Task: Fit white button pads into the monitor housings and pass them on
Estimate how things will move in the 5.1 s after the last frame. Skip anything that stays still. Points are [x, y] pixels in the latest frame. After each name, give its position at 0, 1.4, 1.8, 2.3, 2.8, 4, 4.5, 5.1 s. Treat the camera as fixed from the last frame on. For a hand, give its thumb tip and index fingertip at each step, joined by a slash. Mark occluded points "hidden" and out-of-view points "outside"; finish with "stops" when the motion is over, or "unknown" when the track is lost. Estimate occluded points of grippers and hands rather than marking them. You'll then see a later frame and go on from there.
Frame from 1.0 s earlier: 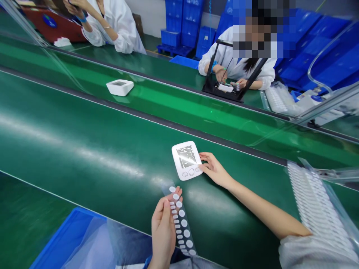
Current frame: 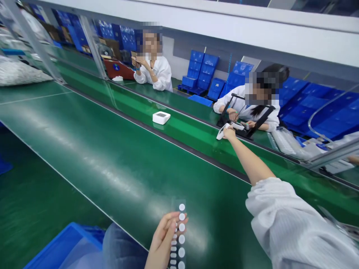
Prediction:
white monitor housing with screen: [223, 132] [238, 139] stops
white monitor housing with screen: [161, 117] [176, 124] [181, 126] [179, 137] [211, 189] [205, 186] stops
clear strip of white button pads: [179, 235] [161, 224] [162, 230] [158, 230] [173, 241] [197, 249] [199, 259] [197, 255]
left hand: [176, 219]/[180, 215] [164, 205]/[171, 202] [166, 205]/[171, 202] [163, 201]/[167, 199] [177, 209]/[178, 206] [191, 223]/[184, 209] [192, 227]/[191, 220] [188, 222]/[187, 215]
right hand: [222, 127]/[225, 127] [175, 129]/[185, 121] [176, 129]/[190, 123] [182, 145]/[190, 127] [215, 179]/[197, 180] [195, 213]/[191, 214] [196, 221]/[193, 222] [200, 210]/[200, 214]

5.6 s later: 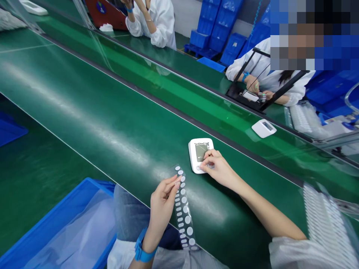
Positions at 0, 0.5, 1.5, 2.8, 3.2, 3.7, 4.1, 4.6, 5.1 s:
white monitor housing with screen: [201, 155] [201, 155] [202, 156] [203, 155] [203, 155] [204, 156] [203, 156] [194, 158] [229, 102]
right hand: [200, 166]/[202, 169] [200, 166]/[201, 169] [195, 168]/[196, 168] [211, 165]/[213, 168] [211, 165]/[213, 167] [213, 163]/[216, 158] [211, 164]/[209, 151] [205, 155]/[200, 146] [229, 99]/[230, 97]

